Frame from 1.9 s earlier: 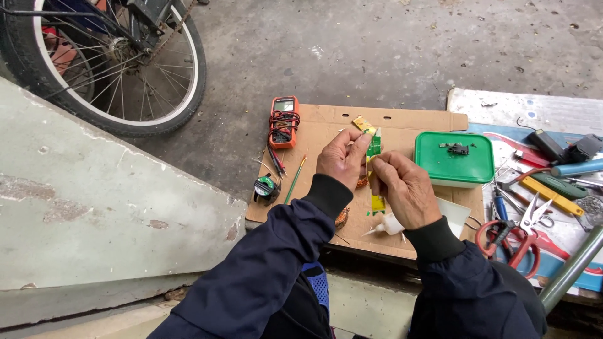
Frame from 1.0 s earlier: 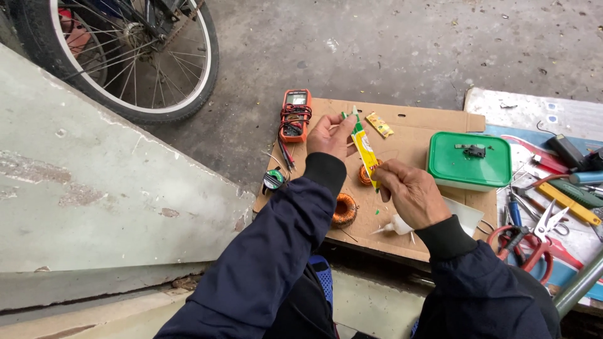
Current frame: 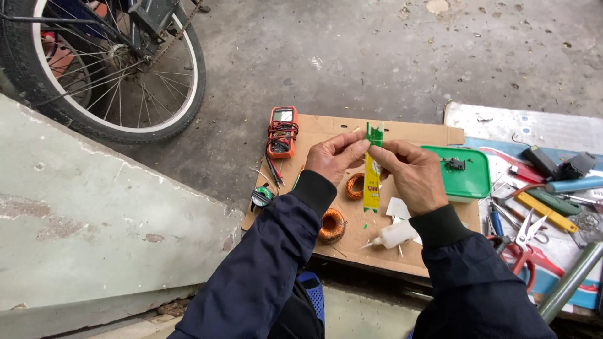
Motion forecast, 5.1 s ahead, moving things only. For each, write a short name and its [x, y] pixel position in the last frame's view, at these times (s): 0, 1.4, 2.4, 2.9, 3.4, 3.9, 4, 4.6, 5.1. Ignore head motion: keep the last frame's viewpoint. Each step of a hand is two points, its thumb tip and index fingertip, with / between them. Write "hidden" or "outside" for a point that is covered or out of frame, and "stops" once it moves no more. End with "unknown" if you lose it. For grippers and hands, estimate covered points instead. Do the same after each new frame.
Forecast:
yellow and green cardboard strip: [373, 169] [366, 180] [343, 172] [342, 166] [339, 161] [351, 163] stops
left hand: [368, 142]/[365, 134] [315, 146]/[324, 138] [333, 135]/[331, 141] [326, 131]/[325, 138] [324, 127]/[321, 132] [337, 130]/[335, 138] stops
right hand: [372, 149]/[372, 153] [364, 158]/[367, 160] [349, 175]/[353, 162] [352, 174]/[352, 177] [354, 176]/[351, 178] [354, 155]/[354, 151] [355, 154]/[355, 152] [358, 157]/[354, 158] [356, 157]/[353, 157]

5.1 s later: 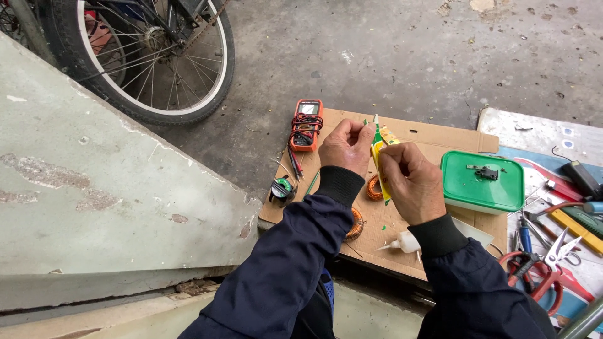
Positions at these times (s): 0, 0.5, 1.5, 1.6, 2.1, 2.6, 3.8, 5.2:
yellow and green cardboard strip: [379, 160] [379, 152] [358, 139] [359, 137] [354, 135] [356, 137] [366, 131] [398, 151]
left hand: [371, 126]/[368, 136] [369, 125]/[366, 135] [331, 107]/[330, 114] [329, 105]/[327, 112] [324, 106]/[322, 111] [325, 107]/[322, 112] [367, 128]/[361, 132] [395, 145]/[401, 151]
right hand: [386, 156]/[383, 156] [384, 155]/[388, 150] [391, 163]/[389, 169] [390, 164]/[389, 172] [387, 165]/[387, 173] [390, 170]/[387, 164] [398, 167]/[394, 158] [405, 155]/[398, 153]

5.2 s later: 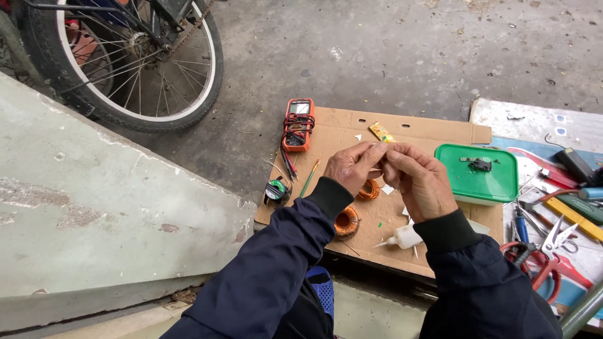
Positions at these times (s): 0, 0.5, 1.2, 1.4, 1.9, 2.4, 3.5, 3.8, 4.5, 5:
yellow and green cardboard strip: [384, 149] [365, 154] [341, 138] [342, 137] [350, 141] [369, 151] [398, 153] [397, 157] [365, 144] [372, 142]
small copper wire ring coil: [368, 189] [368, 189] [357, 202] [361, 204] [366, 207] stops
left hand: [381, 143]/[388, 149] [351, 125]/[355, 139] [309, 108]/[315, 111] [308, 106]/[315, 110] [317, 113]/[325, 115] [341, 129]/[337, 132] [389, 143]/[397, 149] [392, 142]/[394, 145] [336, 116]/[342, 122] [338, 114]/[345, 122]
right hand: [392, 153]/[385, 151] [378, 160]/[378, 166] [379, 169]/[380, 157] [383, 170]/[377, 157] [391, 174]/[384, 156] [400, 170]/[397, 155] [408, 159]/[405, 164] [403, 161]/[402, 165] [399, 169]/[401, 174] [404, 172]/[405, 159]

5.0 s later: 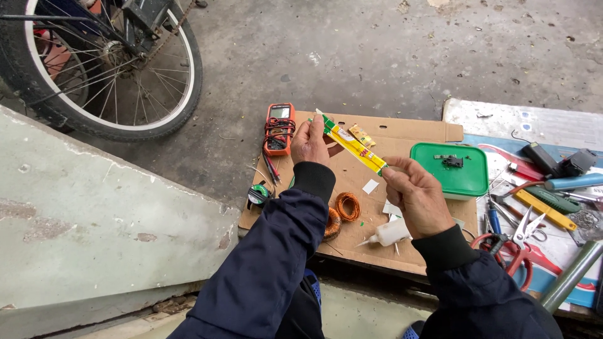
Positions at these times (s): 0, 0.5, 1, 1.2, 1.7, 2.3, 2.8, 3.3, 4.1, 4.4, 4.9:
yellow and green cardboard strip: [352, 144] [356, 144] [358, 146] [362, 150] [393, 154] [380, 175] [331, 149] [326, 145] [330, 144] [336, 146] [336, 147]
left hand: [319, 117]/[327, 124] [321, 113]/[330, 118] [324, 114]/[332, 118] [329, 124]/[332, 128] [377, 166]/[394, 146] [370, 143]/[372, 156] [314, 119]/[316, 124] [304, 114]/[307, 119] [303, 118]/[305, 121] [306, 124]/[305, 123] [361, 167]/[368, 157]
right hand: [384, 172]/[385, 160] [393, 176]/[385, 164] [398, 174]/[390, 167] [402, 174]/[395, 168] [406, 159]/[397, 156] [383, 161]/[381, 169] [363, 175]/[362, 181] [355, 173]/[352, 175] [360, 173]/[356, 171] [368, 168]/[368, 168] [378, 169]/[377, 170]

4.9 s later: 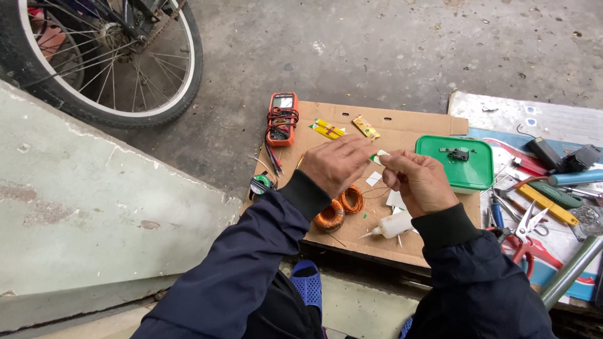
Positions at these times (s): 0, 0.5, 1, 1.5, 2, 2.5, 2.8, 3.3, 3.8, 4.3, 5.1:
yellow and green cardboard strip: [343, 137] [338, 140] [334, 142] [329, 144] [327, 134] [314, 146] [333, 146] [349, 152] [381, 163] [381, 133] [384, 130]
thin copper wire: [376, 192] [372, 156] [360, 162] [357, 157] [349, 175] [350, 179] [371, 197] [375, 200] hidden hidden hidden
left hand: [368, 158]/[376, 147] [351, 145]/[358, 147] [341, 143]/[340, 145] [328, 149]/[327, 149] [328, 137]/[328, 137] [311, 115]/[305, 112] [317, 115]/[317, 111] [330, 125]/[337, 113] [379, 133]/[385, 124] [374, 133]/[383, 125] [379, 135]/[385, 124]
right hand: [385, 160]/[384, 162] [402, 154]/[391, 143] [362, 168]/[362, 160] [371, 158]/[366, 159] [345, 206]/[346, 204] [363, 213]/[356, 209] [360, 222]/[357, 213] [387, 219]/[384, 212] [390, 151]/[397, 131] [383, 148]/[380, 140] [393, 140]/[390, 142]

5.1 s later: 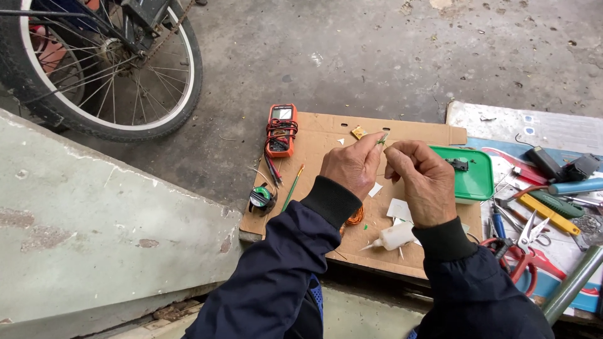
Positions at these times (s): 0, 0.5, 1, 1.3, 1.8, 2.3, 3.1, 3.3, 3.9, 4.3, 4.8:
yellow and green cardboard strip: [382, 142] [387, 143] [390, 144] [384, 144] [378, 169] [388, 174] [358, 151] [356, 149] [358, 153] [361, 150] [375, 162]
left hand: [377, 147]/[383, 137] [380, 149]/[388, 137] [384, 149]/[390, 138] [381, 147]/[386, 136] [375, 145]/[383, 134] [377, 146]/[383, 134] [337, 115]/[338, 121] [326, 114]/[330, 119] [325, 116]/[330, 121] [353, 130]/[351, 142] [372, 141]/[356, 147]
right hand: [391, 152]/[388, 154] [396, 156]/[391, 155] [400, 158]/[391, 157] [395, 163]/[390, 155] [405, 152]/[395, 154] [389, 159]/[385, 157] [388, 174]/[384, 179] [390, 179]/[390, 165] [393, 183]/[387, 173] [396, 182]/[391, 171] [392, 182]/[387, 178]

